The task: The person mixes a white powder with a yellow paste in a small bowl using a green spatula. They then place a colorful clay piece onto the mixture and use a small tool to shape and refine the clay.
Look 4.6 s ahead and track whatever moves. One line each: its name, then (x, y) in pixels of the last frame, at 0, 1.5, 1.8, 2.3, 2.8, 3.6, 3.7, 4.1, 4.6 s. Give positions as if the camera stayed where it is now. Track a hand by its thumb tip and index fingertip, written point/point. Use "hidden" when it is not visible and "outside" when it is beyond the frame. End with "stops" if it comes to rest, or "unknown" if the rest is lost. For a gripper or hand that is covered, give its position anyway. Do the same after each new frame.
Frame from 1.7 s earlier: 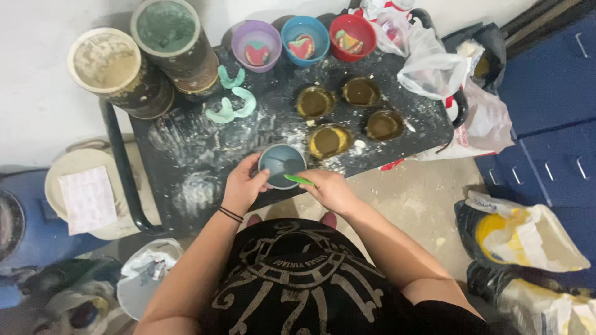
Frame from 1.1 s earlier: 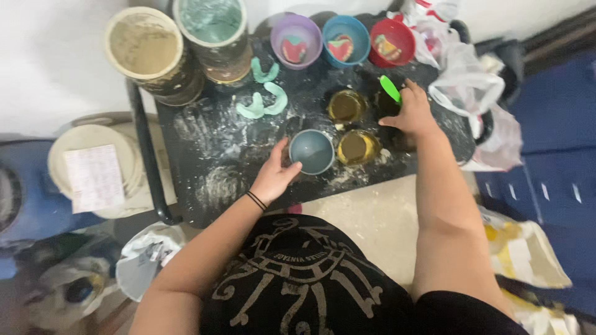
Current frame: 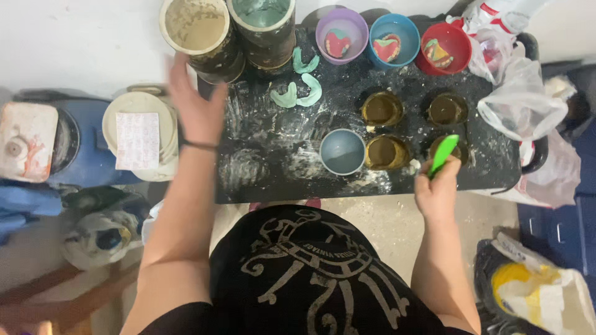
green-handled spatula: (441, 156) (295, 146) (303, 165) (313, 166) (342, 161) (340, 158) (306, 152) (315, 170) (326, 165)
tall canister of cream powder: (202, 35) (284, 149) (286, 148) (291, 149) stops
left hand: (222, 81)/(184, 54) (265, 183)/(261, 161) (283, 191)/(280, 168) (290, 189)/(285, 172) (295, 184)/(290, 167) (291, 184)/(284, 166) (295, 187)/(289, 171) (299, 191)/(296, 176) (297, 185)/(290, 170)
right hand: (425, 175)/(437, 162) (302, 168)/(302, 156) (305, 165)/(305, 158) (335, 162)/(328, 160) (369, 160)/(360, 156) (353, 172)/(350, 160) (312, 166)/(310, 156) (324, 163)/(320, 161) (344, 158)/(339, 158)

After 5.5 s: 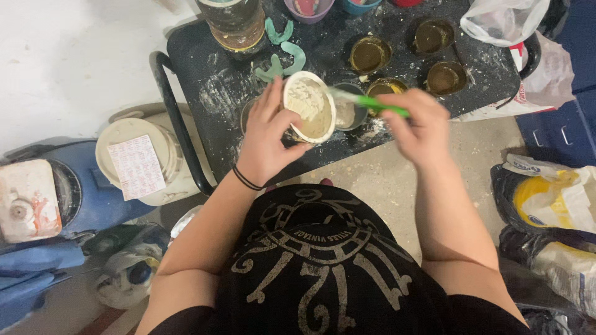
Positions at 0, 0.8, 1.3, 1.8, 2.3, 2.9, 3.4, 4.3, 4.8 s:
green-handled spatula: (365, 101) (332, 124) (394, 98) (370, 103) (365, 96) (329, 131) (358, 113) (364, 108) (325, 127)
left hand: (309, 144)/(295, 127) (319, 150)/(310, 136) (306, 133)/(292, 119) (301, 138)/(287, 122) (308, 144)/(298, 126) (321, 153)/(315, 136) (318, 146)/(308, 130) (301, 139)/(286, 122) (317, 152)/(309, 136)
right hand: (383, 108)/(376, 100) (348, 114)/(342, 115) (418, 92)/(409, 89) (380, 106)/(378, 97) (389, 95)/(383, 85) (338, 122)/(333, 122) (383, 107)/(375, 105) (371, 110)/(372, 105) (318, 131)/(317, 124)

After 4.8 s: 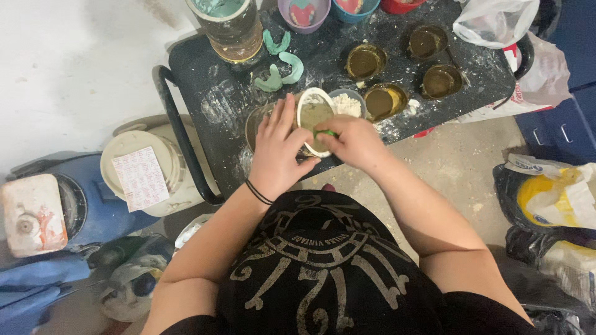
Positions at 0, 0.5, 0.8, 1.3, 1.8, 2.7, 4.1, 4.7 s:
small gray-blue mixing bowl: (346, 106) (346, 106) (346, 106) (346, 106) (346, 106) (330, 110) (343, 111) (347, 108)
green-handled spatula: (324, 133) (332, 129) (385, 105) (368, 112) (366, 120) (360, 132) stops
tall canister of cream powder: (296, 124) (297, 123) (296, 115) (290, 114) (240, 124) (175, 21) (166, 27) (166, 27)
blue bowl with dentures: (355, 7) (355, 7) (355, 7) (355, 7) (355, 7) (355, 7) outside (388, 95)
left hand: (317, 158)/(308, 143) (317, 156)/(307, 140) (315, 148)/(304, 132) (297, 147)/(281, 132) (241, 148)/(218, 139) (190, 42)/(167, 40) (320, 117)/(321, 103) (343, 136)/(330, 90)
right hand: (318, 138)/(316, 130) (349, 120)/(345, 119) (407, 98)/(401, 97) (377, 118)/(376, 109) (401, 103)/(384, 104) (355, 119)/(350, 124) (381, 29)/(391, 25) (392, 127)/(406, 116)

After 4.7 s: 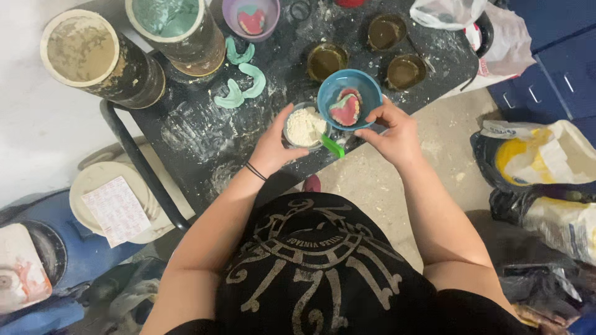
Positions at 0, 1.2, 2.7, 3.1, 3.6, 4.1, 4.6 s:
green-handled spatula: (329, 142) (329, 142) (329, 142) (329, 142) (329, 142) (328, 145) (337, 131)
blue bowl with dentures: (349, 100) (346, 109) (313, 2) outside (309, 15) stops
right hand: (358, 131)/(370, 119) (354, 139)/(367, 129) (316, 32)/(331, 29) (325, 19)/(337, 7) outside (318, 157)/(312, 133) (326, 137)/(324, 129)

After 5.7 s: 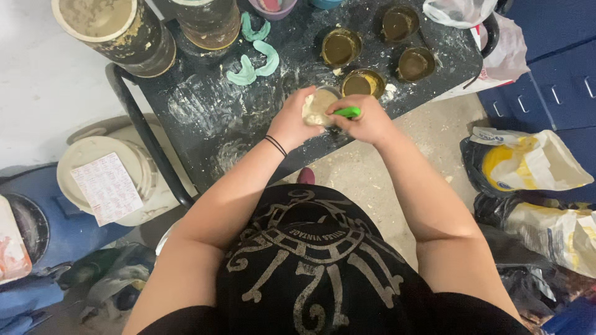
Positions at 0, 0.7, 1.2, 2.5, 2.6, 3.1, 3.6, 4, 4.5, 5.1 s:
green-handled spatula: (343, 113) (333, 99) (333, 97) (343, 107) (342, 115) stops
blue bowl with dentures: (327, 2) (327, 2) (327, 2) (327, 2) (327, 2) outside (354, 5) (367, 74) (364, 87) (362, 87)
left hand: (323, 129)/(314, 87) (326, 130)/(313, 83) (322, 124)/(315, 96) (320, 124)/(318, 88) (321, 130)/(317, 83) (294, 142)/(269, 103) (285, 151)/(266, 120) (299, 164)/(293, 129) (300, 170)/(297, 137) (299, 169)/(294, 137)
right hand: (331, 119)/(329, 115) (318, 109)/(317, 104) (320, 105)/(318, 101) (335, 112)/(325, 105) (341, 113)/(321, 110) (331, 12)/outside (360, 42)/(370, 35) (375, 104)/(386, 94) (373, 115)/(384, 107) (370, 112)/(381, 104)

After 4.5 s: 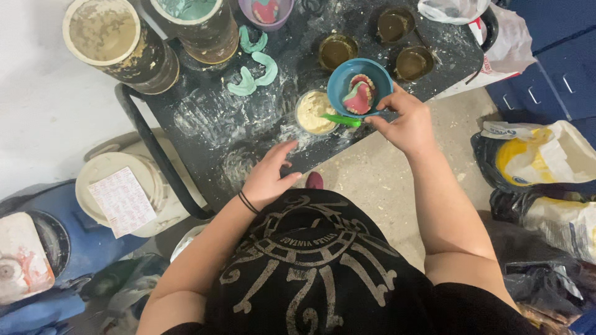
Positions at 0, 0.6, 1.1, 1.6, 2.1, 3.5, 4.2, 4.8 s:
green-handled spatula: (339, 119) (339, 119) (339, 119) (339, 119) (339, 119) (346, 116) (338, 99) (352, 100)
blue bowl with dentures: (359, 88) (357, 88) (361, 73) outside (319, 5) stops
left hand: (300, 173)/(296, 141) (299, 173)/(294, 142) (299, 170)/(292, 139) (283, 164)/(272, 139) (297, 149)/(286, 121) (325, 137)/(314, 89) (326, 133)/(315, 90) (319, 142)/(308, 82)
right hand: (369, 116)/(380, 107) (366, 113)/(376, 104) (373, 103)/(382, 94) (328, 18)/(340, 17) (341, 23)/(351, 12) (334, 123)/(331, 118) (323, 106)/(323, 103) (336, 102)/(341, 94)

